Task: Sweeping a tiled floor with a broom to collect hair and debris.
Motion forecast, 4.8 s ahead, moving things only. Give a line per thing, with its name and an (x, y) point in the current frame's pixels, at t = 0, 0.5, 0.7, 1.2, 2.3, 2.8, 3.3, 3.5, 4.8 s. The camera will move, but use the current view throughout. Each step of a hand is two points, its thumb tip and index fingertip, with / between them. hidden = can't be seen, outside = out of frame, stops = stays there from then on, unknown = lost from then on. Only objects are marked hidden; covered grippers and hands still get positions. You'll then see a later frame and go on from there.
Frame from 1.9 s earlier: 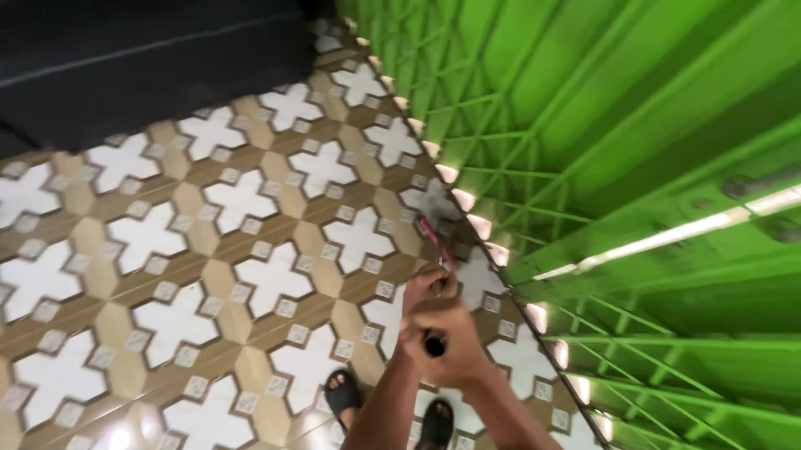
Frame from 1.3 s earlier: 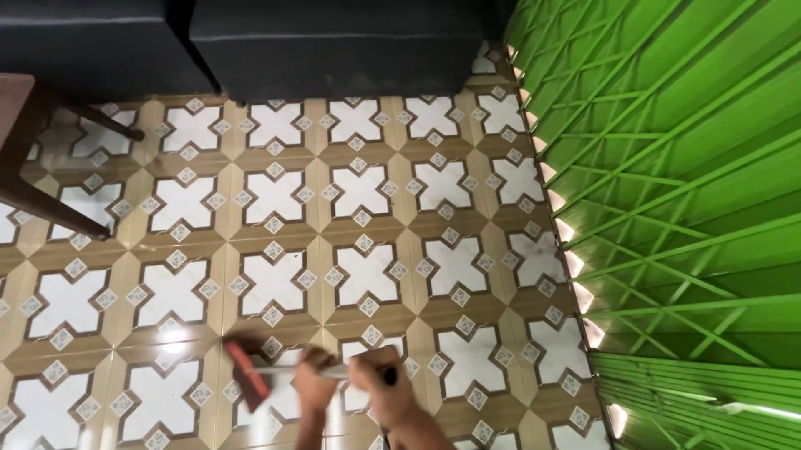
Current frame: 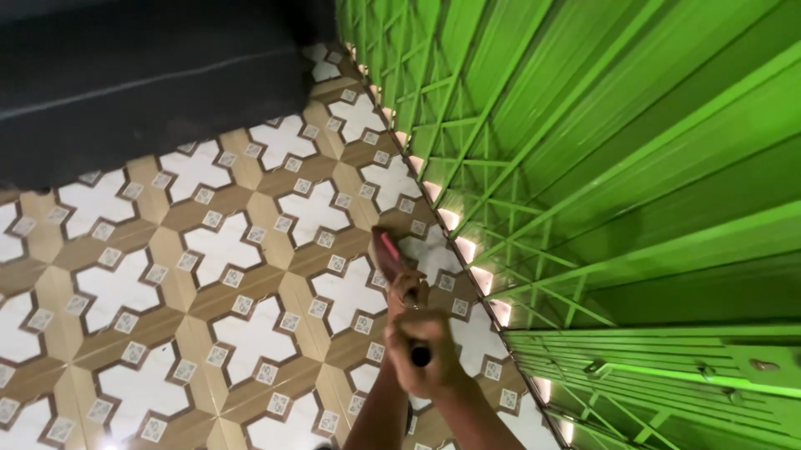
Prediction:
red-headed broom with metal handle: (403, 275) (412, 286) (458, 283) (488, 292) (362, 395) (270, 382) outside (73, 400) (345, 212)
left hand: (423, 295)/(415, 292) (440, 293)/(436, 295) (457, 294)/(449, 292) (482, 290)/(475, 298) (397, 387)/(395, 379) (314, 394)/(315, 381) (137, 413)/(131, 407) (172, 356)/(163, 348) (357, 240)/(345, 231)
right hand: (387, 326)/(405, 347) (418, 324)/(438, 359) (411, 339)/(434, 361) (492, 343)/(510, 381) (397, 435)/(413, 439) outside outside (114, 375)/(122, 393) (270, 196)/(284, 227)

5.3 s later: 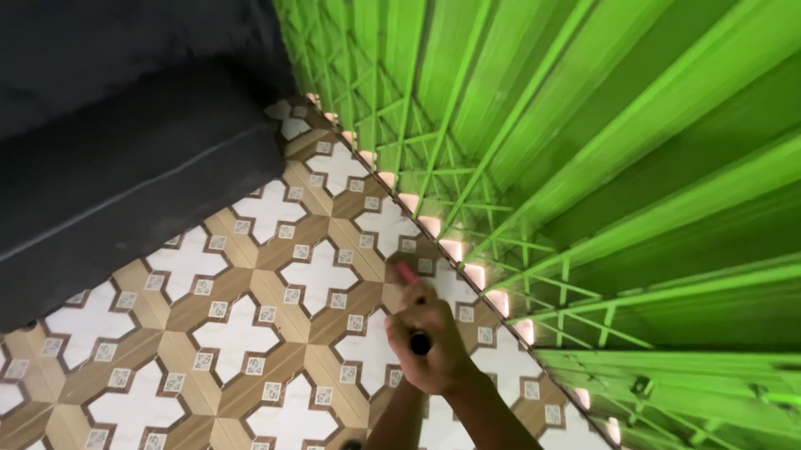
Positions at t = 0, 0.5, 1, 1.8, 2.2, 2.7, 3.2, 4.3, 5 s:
red-headed broom with metal handle: (409, 280) (335, 364) (267, 428) (337, 281) (444, 214) (359, 192) (289, 267) (299, 227) (421, 101)
left hand: (448, 309)/(437, 298) (401, 344)/(393, 326) (323, 394)/(311, 378) (383, 280)/(378, 279) (447, 247)/(443, 248) (381, 223)/(381, 233) (331, 268)/(323, 261) (352, 238)/(347, 235) (465, 127)/(457, 134)
right hand: (394, 318)/(414, 346) (371, 305)/(390, 347) (316, 363)/(331, 387) (394, 251)/(403, 264) (430, 221)/(440, 243) (366, 187)/(385, 211) (348, 228)/(358, 247) (389, 200)/(388, 215) (481, 56)/(481, 79)

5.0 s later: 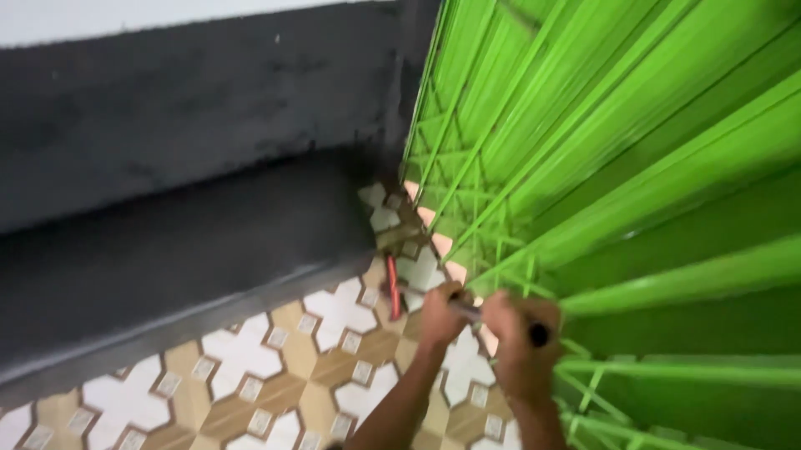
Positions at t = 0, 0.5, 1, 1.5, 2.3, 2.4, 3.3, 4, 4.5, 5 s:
red-headed broom with metal handle: (419, 294) (414, 255) (499, 268) (561, 321) (609, 368) (586, 376) outside outside outside outside
left hand: (471, 296)/(461, 302) (420, 258)/(416, 256) (532, 292)/(533, 287) (594, 338)/(585, 338) (587, 367)/(579, 367) (566, 377)/(558, 378) outside outside outside (412, 448)/outside
right hand: (498, 307)/(499, 333) (449, 257)/(441, 279) (597, 249)/(587, 277) (694, 342)/(687, 360) outside outside outside outside outside outside

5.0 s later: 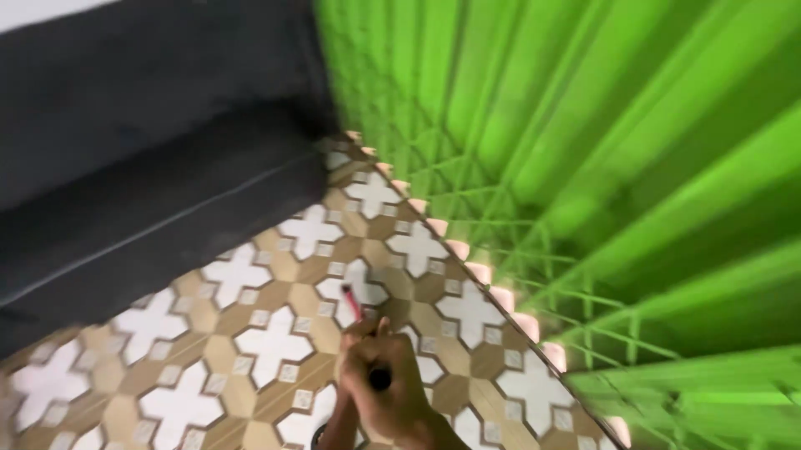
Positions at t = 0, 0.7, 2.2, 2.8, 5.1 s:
red-headed broom with metal handle: (359, 318) outside (326, 272) (318, 301) (505, 264)
left hand: (383, 326)/(376, 335) (180, 416)/(166, 427) (354, 271)/(352, 271) (374, 316)/(371, 313) (495, 280)/(492, 279)
right hand: (341, 375)/(359, 393) outside (313, 279)/(317, 289) (391, 274)/(392, 300) unknown

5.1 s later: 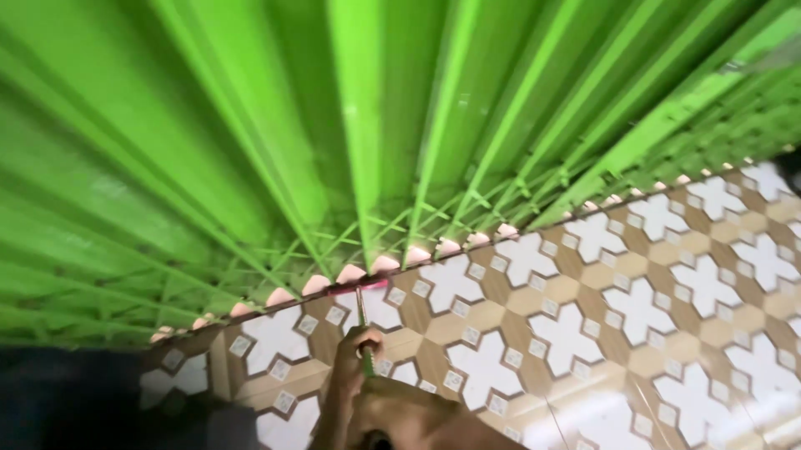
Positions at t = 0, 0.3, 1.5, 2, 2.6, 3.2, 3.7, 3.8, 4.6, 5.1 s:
red-headed broom with metal handle: (363, 325) (438, 373) (545, 402) outside outside outside hidden hidden hidden hidden
left hand: (380, 344)/(377, 347) (430, 379)/(425, 384) (559, 449)/(545, 448) outside outside outside unknown

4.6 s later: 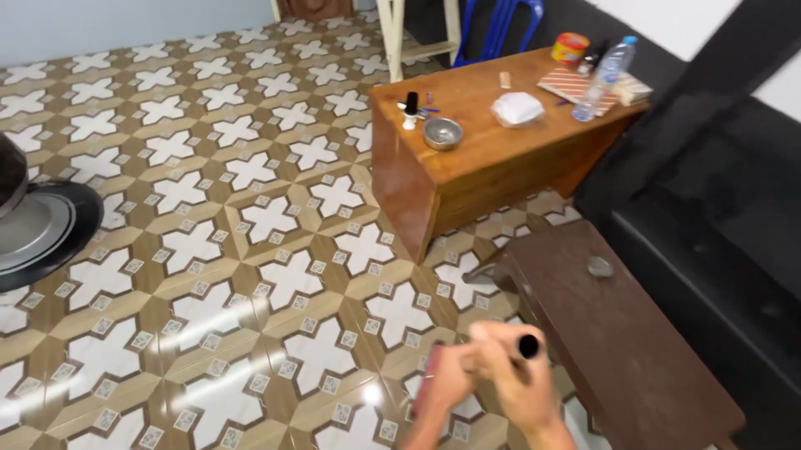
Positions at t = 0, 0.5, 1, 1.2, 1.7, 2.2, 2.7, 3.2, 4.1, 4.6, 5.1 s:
red-headed broom with metal handle: (468, 364) (340, 269) (431, 218) (415, 208) (375, 166) (355, 158) (278, 123) (239, 139) (255, 110) (283, 218) (213, 136)
left hand: (483, 359)/(486, 359) (382, 291)/(376, 287) (440, 239)/(434, 243) (427, 235)/(419, 232) (413, 181)/(408, 181) (380, 181)/(379, 182) (299, 163)/(297, 163) (261, 161)/(257, 165) (274, 127)/(273, 137) (298, 250)/(295, 252) (233, 146)/(226, 150)
right hand: (476, 332)/(481, 358) (406, 297)/(409, 298) (446, 166)/(447, 185) (419, 177)/(418, 185) (442, 185)/(443, 190) (386, 166)/(389, 167) (271, 59)/(282, 77) (236, 159)/(254, 163) (245, 93)/(262, 99) (252, 158)/(273, 156) (224, 123)/(235, 128)

